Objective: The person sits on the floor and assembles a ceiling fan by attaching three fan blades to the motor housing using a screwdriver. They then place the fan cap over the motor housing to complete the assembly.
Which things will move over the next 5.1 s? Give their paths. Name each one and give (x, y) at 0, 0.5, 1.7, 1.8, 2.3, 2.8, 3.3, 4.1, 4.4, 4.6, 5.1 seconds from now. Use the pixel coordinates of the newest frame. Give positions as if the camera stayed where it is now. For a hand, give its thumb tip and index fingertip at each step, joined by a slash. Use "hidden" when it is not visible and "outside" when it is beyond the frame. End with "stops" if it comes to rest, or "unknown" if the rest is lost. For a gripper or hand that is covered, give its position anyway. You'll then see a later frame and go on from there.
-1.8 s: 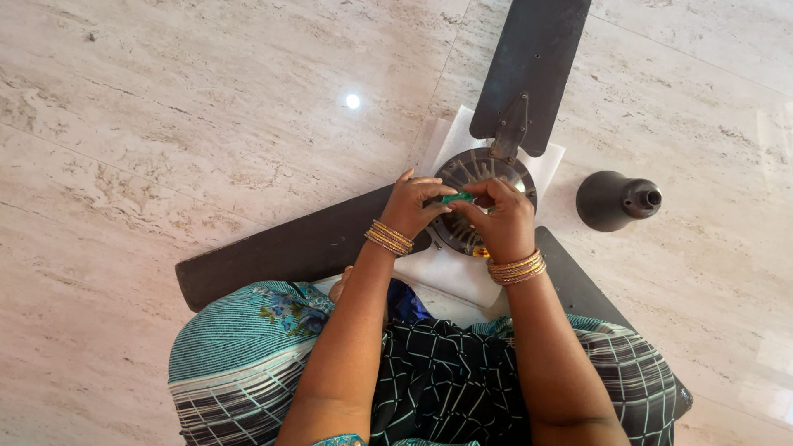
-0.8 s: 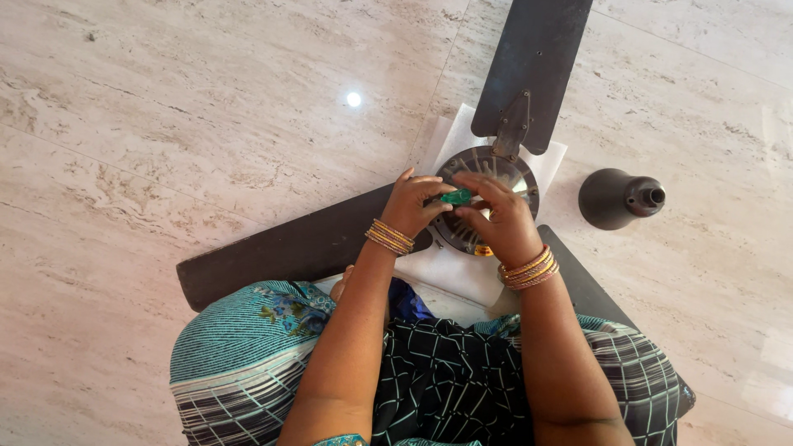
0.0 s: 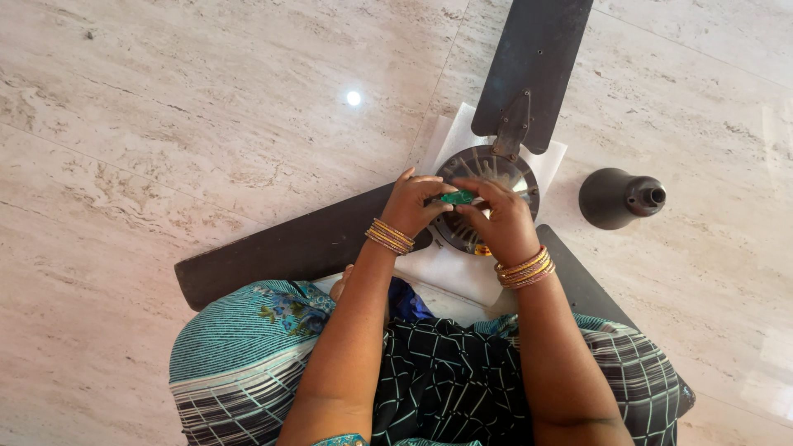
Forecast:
green-handled screwdriver: (456, 198) (456, 197) (455, 194) (453, 192) (448, 194) (450, 195) (450, 194) (448, 195) (446, 195) (442, 209) (364, 243)
left hand: (452, 208)/(454, 193) (452, 207)/(453, 193) (452, 203)/(454, 190) (451, 201)/(451, 187) (446, 201)/(445, 191) (448, 202)/(447, 191) (449, 202)/(446, 192) (445, 200)/(447, 190) (444, 202)/(447, 192) (443, 210)/(449, 198) (377, 255)/(375, 239)
right hand: (454, 211)/(459, 182) (455, 205)/(460, 183) (445, 202)/(466, 184) (449, 202)/(459, 177) (446, 203)/(451, 182) (447, 202)/(452, 182) (448, 203)/(452, 183) (446, 204)/(451, 186) (439, 203)/(455, 190) (430, 220)/(451, 206) (455, 276)/(461, 260)

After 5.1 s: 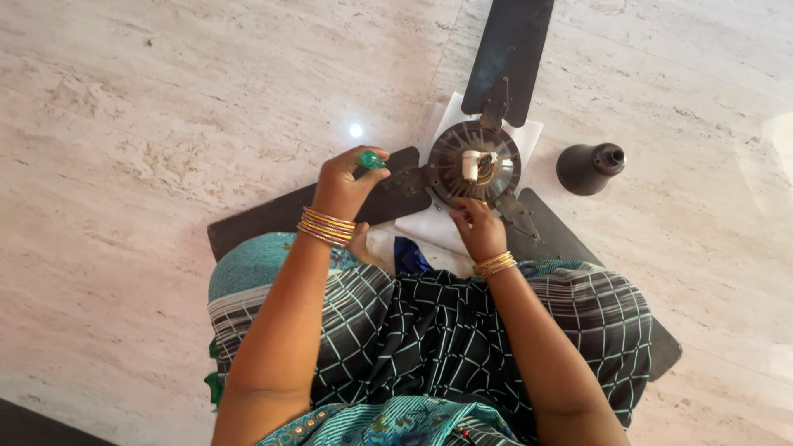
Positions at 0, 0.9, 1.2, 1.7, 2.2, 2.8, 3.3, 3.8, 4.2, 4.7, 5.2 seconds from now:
green-handled screwdriver: (372, 162) (331, 158) (340, 150) (363, 142) (373, 139) (369, 140) (372, 140) (373, 142) (375, 140) (394, 147) (405, 152)
left hand: (383, 173)/(381, 159) (348, 171)/(344, 165) (356, 164)/(352, 159) (376, 156)/(372, 148) (383, 152)/(378, 144) (381, 151)/(378, 146) (382, 154)/(379, 149) (387, 153)/(382, 146) (386, 153)/(382, 146) (408, 159)/(402, 147) (418, 160)/(412, 150)
right hand: (451, 215)/(456, 202) (429, 216)/(426, 203) (430, 215)/(429, 209) (436, 191)/(434, 186) (425, 177)/(424, 176) (425, 179)/(426, 181) (426, 175)/(429, 177) (422, 178)/(426, 167) (420, 174)/(421, 169) (422, 176)/(427, 161) (423, 175)/(427, 162)

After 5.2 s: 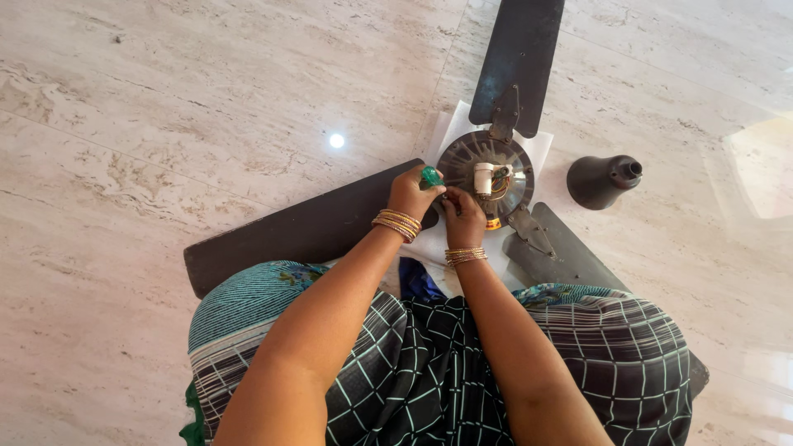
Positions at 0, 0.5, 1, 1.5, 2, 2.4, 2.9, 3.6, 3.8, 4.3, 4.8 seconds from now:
green-handled screwdriver: (431, 178) (436, 182) (440, 188) (445, 186) (449, 183) (450, 185) (450, 186) stops
left hand: (444, 187)/(438, 177) (446, 191)/(440, 179) (449, 190)/(446, 182) (450, 197)/(450, 181) (451, 196)/(451, 180) (450, 199)/(452, 179) (452, 199)/(453, 181) stops
right hand: (446, 201)/(450, 189) (444, 202)/(448, 188) (455, 199)/(438, 178) (446, 195)/(449, 174) (453, 187)/(452, 170) (452, 191)/(452, 171) (454, 187)/(456, 168) (458, 192)/(455, 171) (456, 187)/(465, 175) (458, 194)/(461, 171) (454, 193)/(455, 173)

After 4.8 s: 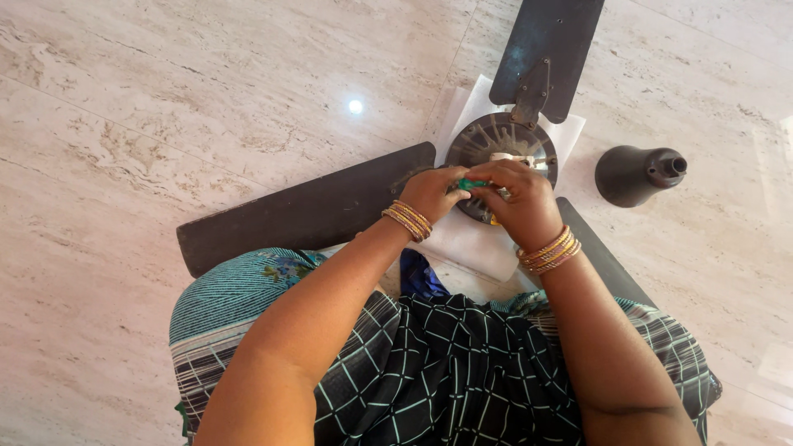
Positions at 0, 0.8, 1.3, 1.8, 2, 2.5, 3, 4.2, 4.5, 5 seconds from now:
green-handled screwdriver: (470, 185) (471, 185) (481, 211) (461, 289) (461, 289) (451, 274) (478, 220) (484, 206) (481, 202) (485, 193)
left hand: (469, 196)/(471, 177) (470, 195)/(473, 175) (470, 195)/(473, 177) (456, 184)/(457, 172) (453, 181)/(451, 172) (450, 181)/(446, 173) (449, 183)/(444, 176) (448, 186)/(452, 178) (456, 177)/(463, 169) (468, 166)/(470, 158)
right hand: (468, 192)/(471, 168) (471, 187)/(480, 171) (467, 184)/(476, 163) (476, 227)/(480, 216) (460, 283)/(462, 263) (453, 274)/(463, 261) (483, 223)/(484, 197) (482, 208)/(486, 200) (490, 209)/(485, 194) (478, 191)/(495, 182)

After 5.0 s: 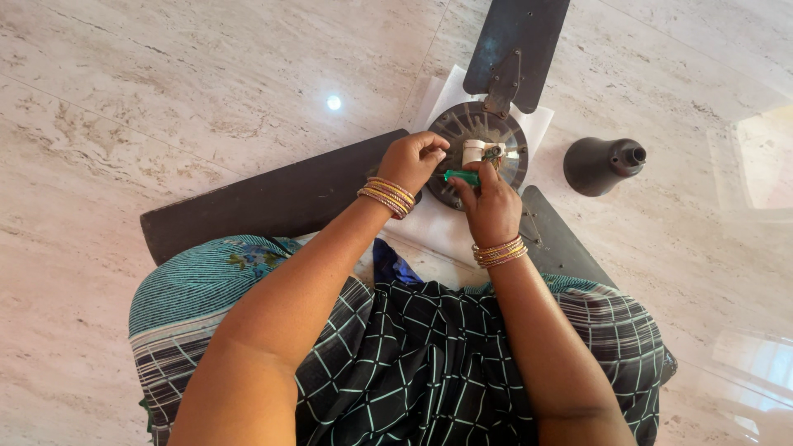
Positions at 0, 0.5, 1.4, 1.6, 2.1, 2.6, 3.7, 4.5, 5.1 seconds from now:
left hand: (443, 154)/(445, 146) (451, 160)/(450, 151) (456, 180)/(459, 165) (453, 181)/(460, 171) (452, 187)/(457, 172) (452, 185)/(456, 172) (453, 186)/(457, 174) (451, 185)/(454, 172) (446, 183)/(450, 171)

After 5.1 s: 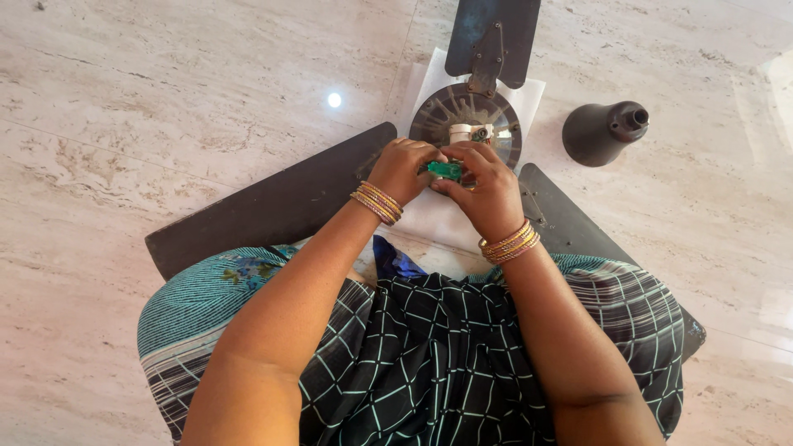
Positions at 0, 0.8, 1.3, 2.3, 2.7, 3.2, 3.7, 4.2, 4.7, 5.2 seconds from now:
green-handled screwdriver: (442, 170) (437, 167) (431, 166) (470, 212) (457, 215) (450, 219) stops
dark bell-shaped fan cap: (602, 133) (602, 133) (602, 133) (602, 133) (602, 133) (602, 133) (602, 133) (600, 124) (595, 88) (472, 144)
blue cloth: (394, 260) (394, 260) (394, 260) (394, 260) (394, 260) (387, 250) (560, 149) (652, 103) (687, 77) (495, 144)
left hand: (437, 175)/(440, 162) (436, 176)/(438, 161) (434, 172)/(440, 153) (331, 215)/(316, 187) (338, 223)/(323, 197) (348, 228)/(334, 200) (340, 237)/(328, 207) (345, 230)/(333, 202) (349, 226)/(335, 198) (351, 233)/(336, 205)
right hand: (437, 184)/(447, 157) (438, 181)/(446, 152) (433, 171)/(438, 159) (478, 218)/(492, 212) (467, 222)/(476, 216) (395, 249)/(379, 241) (584, 145)/(564, 136) (586, 125)/(641, 96) (591, 105)/(658, 71) (455, 171)/(498, 123)

